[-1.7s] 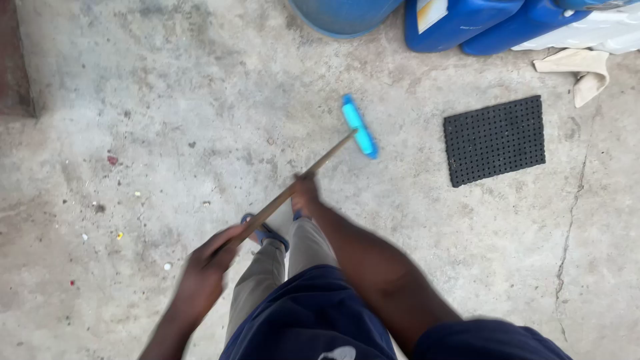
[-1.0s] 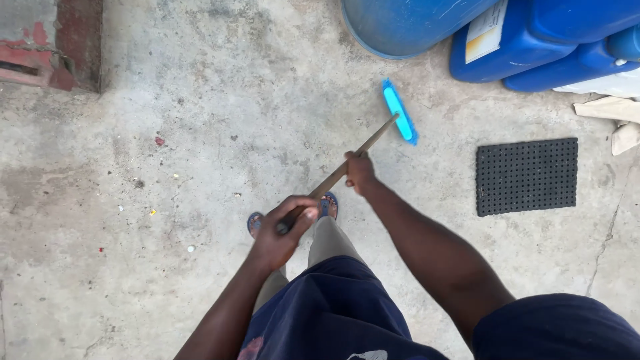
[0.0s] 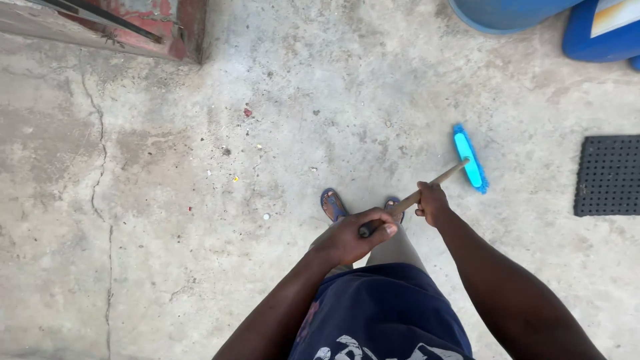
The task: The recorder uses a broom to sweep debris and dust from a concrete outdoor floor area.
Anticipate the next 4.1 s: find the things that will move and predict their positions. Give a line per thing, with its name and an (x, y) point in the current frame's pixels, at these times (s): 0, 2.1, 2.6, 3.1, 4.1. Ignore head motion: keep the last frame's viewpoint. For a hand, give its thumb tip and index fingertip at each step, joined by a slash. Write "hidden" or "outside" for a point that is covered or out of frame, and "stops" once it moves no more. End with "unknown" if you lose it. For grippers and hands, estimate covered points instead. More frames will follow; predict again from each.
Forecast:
blue broom with wooden handle: (428, 189) (473, 192) (385, 192) (582, 79) (443, 93)
left hand: (395, 231)/(392, 228) (441, 259)/(440, 254) unknown
right hand: (415, 182)/(418, 187) (440, 184)/(446, 184) (367, 194)/(380, 187) (541, 83)/(538, 86) (409, 118)/(421, 109)

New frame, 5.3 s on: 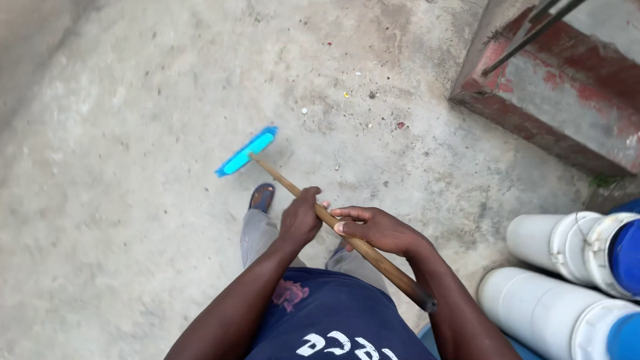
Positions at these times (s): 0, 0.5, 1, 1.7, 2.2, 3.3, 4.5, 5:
blue broom with wooden handle: (305, 199) (249, 322) (305, 295) (325, 171) (291, 159) (241, 62) (44, 97) outside
left hand: (329, 208)/(322, 192) (267, 292)/(259, 298) (322, 263)/(313, 271) (340, 147)/(333, 158) (310, 148)/(301, 149) (274, 57)/(268, 63) (77, 82)/(76, 85) outside
right hand: (342, 228)/(335, 215) (302, 284)/(295, 284) (342, 254)/(333, 259) (389, 94)/(375, 101) (309, 95)/(304, 99) outside outside outside

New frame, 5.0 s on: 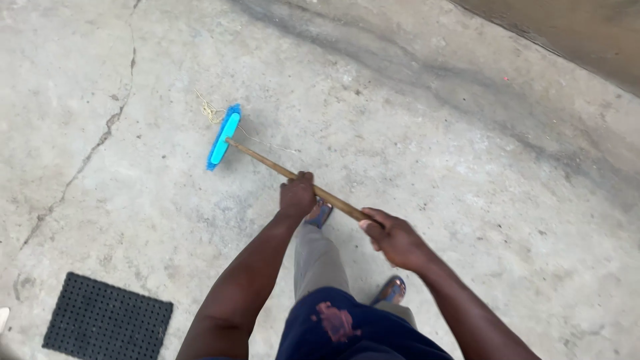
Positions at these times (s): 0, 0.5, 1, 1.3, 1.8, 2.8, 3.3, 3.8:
blue broom with wooden handle: (296, 178) (321, 158) (467, 186) (397, 197) outside outside (546, 3) (602, 8)
tangled pale yellow string: (210, 110) (253, 107) (510, 198) stops
left hand: (311, 191)/(310, 183) (347, 178)/(339, 167) (480, 211)/(478, 201) (408, 216)/(402, 211) outside outside (521, 39)/(513, 33) (596, 41)/(583, 41)
right hand: (361, 224)/(364, 214) (394, 189)/(391, 196) (607, 246)/(585, 245) (487, 242)/(475, 247) outside outside outside/(634, 10) outside

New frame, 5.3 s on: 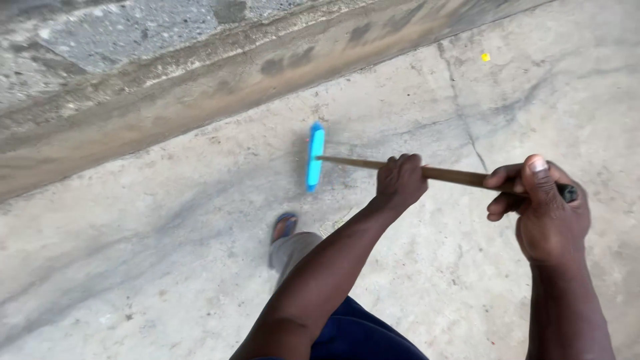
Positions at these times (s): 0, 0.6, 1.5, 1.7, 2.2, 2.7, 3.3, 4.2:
blue broom with wooden handle: (410, 170) (423, 94) (477, 96) (524, 78) (348, 170) (392, 248) (498, 191) (505, 79)
left hand: (419, 169)/(412, 170) (430, 110)/(428, 105) (478, 110)/(472, 113) (527, 94)/(520, 97) (348, 182)/(347, 177) (384, 249)/(384, 244) (483, 191)/(481, 187) (491, 90)/(493, 84)
right hand: (523, 156)/(504, 180) (524, 71)/(513, 86) (581, 60)/(565, 77) (636, 42)/(620, 63) (445, 163)/(425, 167) (482, 245)/(470, 244) (632, 192)/(615, 187) (627, 49)/(611, 50)

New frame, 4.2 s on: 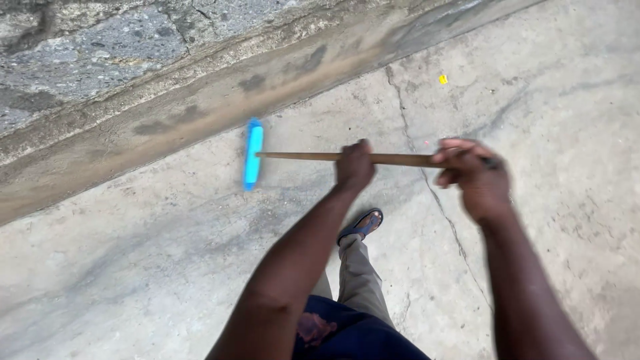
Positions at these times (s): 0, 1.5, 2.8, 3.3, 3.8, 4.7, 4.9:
blue broom with wooden handle: (358, 158) (495, 74) (558, 130) (400, 198) (437, 165) (332, 222) (373, 202)
left hand: (366, 158)/(368, 151) (491, 97)/(499, 86) (542, 158)/(545, 161) (392, 222)/(393, 224) (404, 190)/(423, 192) (363, 174)/(374, 192) (365, 166)/(375, 187)
right hand: (459, 149)/(448, 144) (625, 57)/(611, 53) (621, 178)/(610, 179) (384, 278)/(388, 276) (410, 211)/(413, 212) (244, 257)/(250, 260) (308, 215)/(312, 223)

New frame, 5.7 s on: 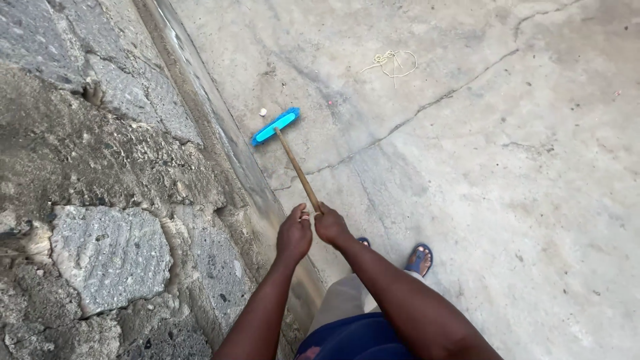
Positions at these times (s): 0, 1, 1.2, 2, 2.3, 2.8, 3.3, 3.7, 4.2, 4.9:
blue broom with wooden handle: (299, 172) (343, 179) (322, 98) (403, 91) (487, 140) (517, 120) outside (625, 125) outside outside
small yellow and white scrap: (263, 112) (256, 93) (256, 93) (256, 93) (256, 93) (256, 93) (256, 93) (256, 93) hidden hidden
left hand: (307, 216)/(305, 205) (319, 169)/(320, 170) (319, 157)/(323, 147) (381, 157)/(390, 145) (448, 170)/(460, 158) (505, 187)/(523, 177) (606, 195)/(624, 192) (607, 195)/(633, 180) outside outside
right hand: (320, 219)/(321, 212) (371, 232)/(375, 223) (345, 151)/(346, 153) (420, 143)/(422, 139) (520, 232)/(516, 227) (518, 194)/(520, 189) outside (630, 191)/(621, 190) outside outside

